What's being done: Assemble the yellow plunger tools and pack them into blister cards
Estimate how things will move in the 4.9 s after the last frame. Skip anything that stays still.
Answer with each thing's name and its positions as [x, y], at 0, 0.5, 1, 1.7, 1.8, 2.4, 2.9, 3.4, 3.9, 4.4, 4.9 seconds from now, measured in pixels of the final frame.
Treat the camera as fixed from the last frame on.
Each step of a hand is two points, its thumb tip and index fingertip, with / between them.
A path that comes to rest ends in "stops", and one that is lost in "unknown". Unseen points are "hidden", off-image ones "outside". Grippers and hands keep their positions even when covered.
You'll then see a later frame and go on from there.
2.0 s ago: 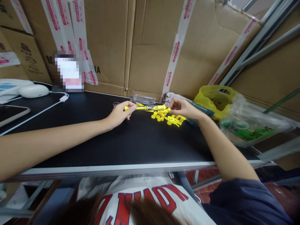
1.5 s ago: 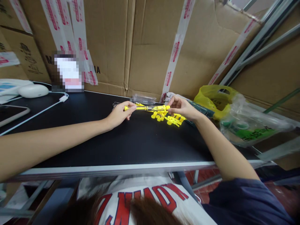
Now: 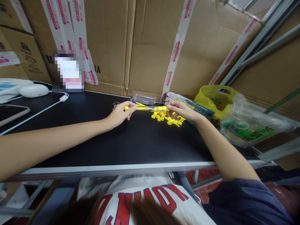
right hand: [167, 106]/[169, 111] [166, 106]/[169, 113] [166, 104]/[168, 118] [165, 105]/[168, 111] [165, 105]/[169, 111] [167, 109]/[169, 117] [165, 106]/[168, 105] stops

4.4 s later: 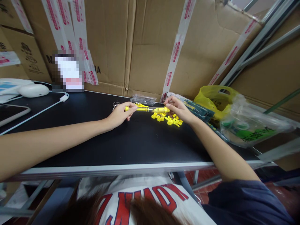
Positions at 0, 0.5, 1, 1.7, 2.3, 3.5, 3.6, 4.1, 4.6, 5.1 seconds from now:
left hand: [138, 108]/[136, 110] [138, 107]/[136, 109] [139, 108]/[136, 111] [138, 107]/[136, 109] [138, 107]/[136, 109] [135, 104]/[131, 106] stops
right hand: [166, 105]/[167, 104] [166, 107]/[166, 106] [165, 104]/[167, 104] [167, 107]/[165, 104] [166, 104]/[164, 107] [162, 108]/[163, 105] stops

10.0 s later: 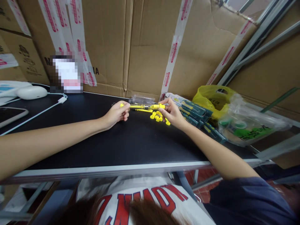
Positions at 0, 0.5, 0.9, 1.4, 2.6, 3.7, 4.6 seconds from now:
yellow and clear plunger tool with hook: [143, 107] [144, 111] [141, 112] [125, 98] [122, 114] [123, 115] [126, 123]
small yellow end cap: [164, 107] [164, 104] [156, 103] [135, 79] [133, 94] [140, 100] [143, 112]
metal wire hanging loop: hidden hidden hidden hidden [136, 102] [140, 120] [145, 116]
left hand: [133, 105]/[127, 107] [139, 114]/[137, 114] [141, 114]/[142, 111] [127, 94]/[130, 94] [130, 96]/[128, 102] [135, 105]/[136, 104] [139, 117]/[137, 116]
right hand: [159, 109]/[161, 105] [160, 107]/[160, 104] [155, 103]/[152, 102] [125, 112]/[124, 112] [135, 100]/[139, 103] [141, 117]/[147, 114] [146, 111]/[149, 113]

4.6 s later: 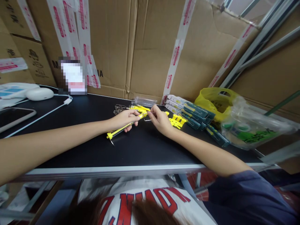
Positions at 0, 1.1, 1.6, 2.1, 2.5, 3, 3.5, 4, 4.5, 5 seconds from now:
metal wire hanging loop: [148, 118] [148, 120] [146, 118] [149, 110] [147, 111] [146, 105] stops
left hand: [141, 118]/[140, 118] [141, 123]/[139, 122] [144, 118]/[139, 120] [145, 111]/[143, 116] [144, 111]/[144, 116] [142, 110]/[142, 117] [142, 111]/[143, 118] [142, 111]/[141, 118] stops
right hand: [148, 113]/[151, 115] [147, 113]/[149, 115] [146, 114]/[148, 116] [145, 113]/[147, 115] stops

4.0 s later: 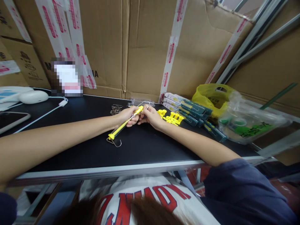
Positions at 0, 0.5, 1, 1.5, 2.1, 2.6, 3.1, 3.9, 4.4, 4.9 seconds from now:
yellow and clear plunger tool with hook: [127, 122] [126, 122] [125, 121] [130, 122] [132, 119] [135, 121] [147, 114] [156, 105] stops
small yellow end cap: [141, 108] [141, 108] [142, 107] [143, 107] [141, 101] [146, 104] [154, 97] [165, 89] stops
left hand: [139, 110]/[138, 116] [139, 109]/[138, 116] [137, 108]/[139, 115] [140, 112]/[142, 118] [142, 107]/[139, 112] [144, 109]/[140, 114] [148, 116]/[144, 108] [147, 126]/[148, 120] [149, 125]/[145, 124] [148, 123]/[146, 118]
right hand: [139, 112]/[145, 111] [139, 111]/[145, 112] [140, 111]/[144, 112] [142, 111]/[148, 111] [141, 112]/[145, 112] [142, 106]/[141, 111] [152, 98]/[149, 101] [164, 90]/[159, 92] stops

